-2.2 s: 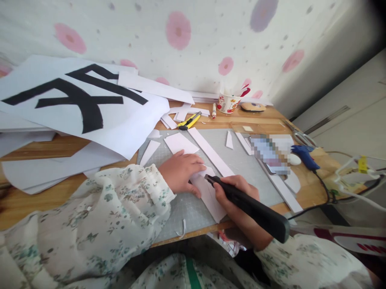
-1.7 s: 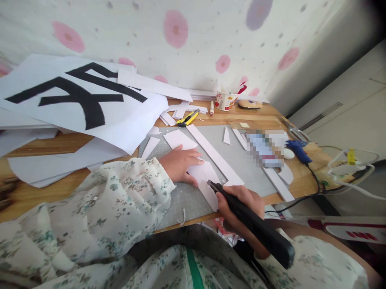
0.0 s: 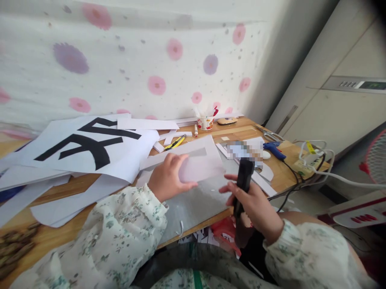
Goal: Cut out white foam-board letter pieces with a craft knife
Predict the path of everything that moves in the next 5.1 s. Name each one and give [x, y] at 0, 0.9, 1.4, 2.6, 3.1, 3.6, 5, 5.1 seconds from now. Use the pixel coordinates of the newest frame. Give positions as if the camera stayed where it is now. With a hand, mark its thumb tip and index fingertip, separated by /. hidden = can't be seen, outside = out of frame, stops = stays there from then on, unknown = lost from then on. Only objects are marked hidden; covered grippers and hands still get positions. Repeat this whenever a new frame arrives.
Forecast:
black craft knife: [243, 183] [221, 150] [212, 159] [223, 168] [221, 170] [219, 177] [229, 184] [229, 183]
white foam-board letter piece with slot: [193, 165] [189, 186] [187, 185] [200, 198] stops
left hand: [195, 183]/[189, 156] [189, 172]/[184, 160] [183, 169]/[180, 155] [194, 198]/[195, 180] [194, 197]/[195, 180] [194, 196]/[195, 180] [198, 196]/[196, 180] [198, 196]/[196, 179]
right hand: [227, 180]/[225, 177] [207, 152]/[208, 149] [198, 161]/[197, 159] [204, 169]/[207, 167] [204, 171]/[206, 168] [203, 177]/[201, 173] [211, 182]/[211, 180] [211, 181]/[210, 180]

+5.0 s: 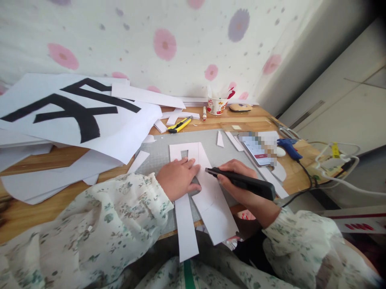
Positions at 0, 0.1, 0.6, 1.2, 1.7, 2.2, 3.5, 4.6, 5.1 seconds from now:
black craft knife: [242, 181] [243, 180] [242, 185] [248, 193] [252, 206] [254, 220] outside [251, 217] [240, 164]
white foam-board letter piece with slot: [203, 193] [203, 192] [203, 191] [204, 190] [203, 189] [203, 189] [202, 191] [190, 175] [184, 202]
left hand: [200, 188]/[199, 169] [200, 188]/[200, 169] [199, 183]/[199, 169] [197, 178]/[199, 170] stops
right hand: [220, 176]/[220, 174] [220, 174]/[219, 173] [218, 179]/[216, 171] [223, 185]/[222, 176] [223, 189]/[222, 187] [224, 198]/[223, 194] [255, 254]/[250, 256] [226, 219]/[223, 221] [219, 171]/[212, 169]

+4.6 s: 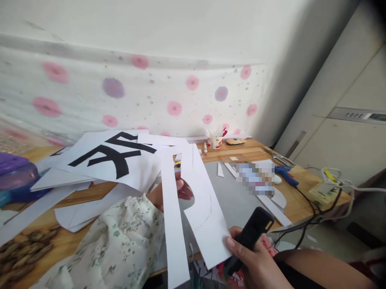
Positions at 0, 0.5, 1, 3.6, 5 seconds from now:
black craft knife: [249, 237] [230, 188] [226, 187] [234, 183] [212, 190]
white foam-board letter piece with slot: [196, 201] [193, 220] [188, 221] hidden [176, 195]
long wavy foam-board offcut strip: hidden hidden [207, 217] [204, 225] [229, 246]
right hand: [227, 237]/[228, 245] [215, 193]/[212, 194] [211, 193]/[204, 187] [219, 183]/[222, 185] [198, 201]/[202, 202]

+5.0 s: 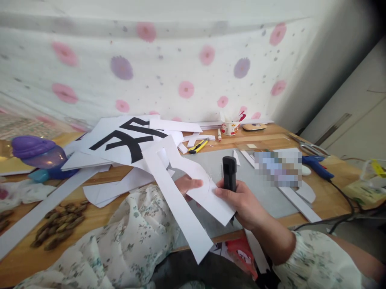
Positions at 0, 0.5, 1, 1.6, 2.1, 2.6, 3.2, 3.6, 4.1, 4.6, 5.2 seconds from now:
black craft knife: [229, 178] [226, 185] [228, 184] [229, 186] [236, 178] [248, 176] [230, 194] [237, 188] [268, 183] [282, 182] [270, 174]
white foam-board letter piece with slot: [190, 181] [190, 181] [194, 180] [191, 184] [194, 173] [212, 161] [202, 160] [198, 169] [206, 170] [209, 153] [213, 149]
right hand: [214, 189]/[218, 190] [216, 206]/[213, 205] [217, 203]/[213, 201] [218, 205]/[206, 206] [223, 190]/[225, 193] [231, 179]/[233, 183] [217, 197]/[220, 202] [223, 193]/[222, 187] [240, 187]/[242, 170] [254, 173]/[249, 162] [266, 171]/[263, 166]

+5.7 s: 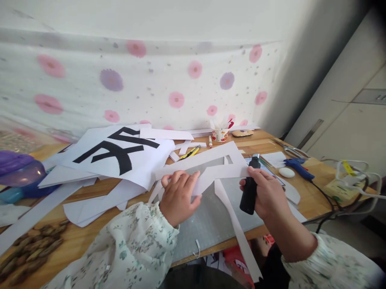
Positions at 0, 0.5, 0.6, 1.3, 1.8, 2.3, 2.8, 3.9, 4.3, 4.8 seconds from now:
black craft knife: [250, 186] [244, 186] [228, 189] [217, 198] [215, 198] [218, 199] [221, 195] [223, 196] [220, 200] [225, 192]
white foam-board letter piece with slot: [206, 167] [200, 165] [200, 163] [213, 167] [216, 165] [217, 167] stops
left hand: [197, 193]/[200, 174] [197, 187]/[193, 169] [198, 187]/[193, 169] [203, 197]/[200, 174] [202, 199]/[203, 173] [204, 200]/[204, 175] stops
right hand: [246, 167]/[249, 174] [239, 193]/[245, 174] [226, 208]/[228, 183] [221, 208]/[219, 205] [216, 202]/[219, 203] [220, 201]/[222, 202] [222, 198]/[223, 199] [224, 198]/[225, 199] [221, 202]/[222, 204] [225, 196]/[225, 196]

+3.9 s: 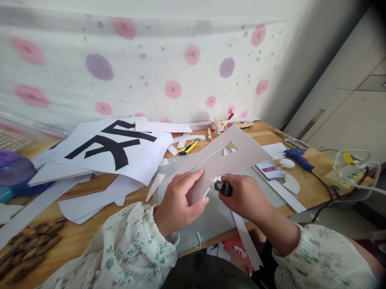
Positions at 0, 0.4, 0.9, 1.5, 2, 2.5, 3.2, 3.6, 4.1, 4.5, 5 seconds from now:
black craft knife: [224, 188] [220, 192] [225, 184] [224, 185] [236, 181] [234, 185] [238, 195] [235, 189] [224, 183] [222, 183] [224, 178]
white foam-board letter piece with slot: [220, 161] [219, 162] [218, 161] [213, 157] [217, 158] [225, 167] [229, 169] [223, 165] [216, 158] stops
left hand: [205, 194]/[203, 169] [205, 193]/[203, 169] [206, 194]/[204, 169] [203, 190]/[201, 167] [204, 193]/[204, 168] [206, 202]/[210, 172] [207, 202]/[212, 174] [204, 198]/[207, 170] [206, 196]/[203, 168] [207, 198]/[201, 170] [208, 198]/[201, 171]
right hand: [224, 190]/[225, 191] [221, 194]/[222, 196] [225, 188]/[226, 188] [224, 188]/[227, 190] [222, 191]/[221, 187] [223, 195]/[220, 195] [224, 204]/[228, 210] [218, 196]/[228, 202] [222, 183]/[222, 183] [220, 177]/[218, 180] [221, 171]/[223, 176]

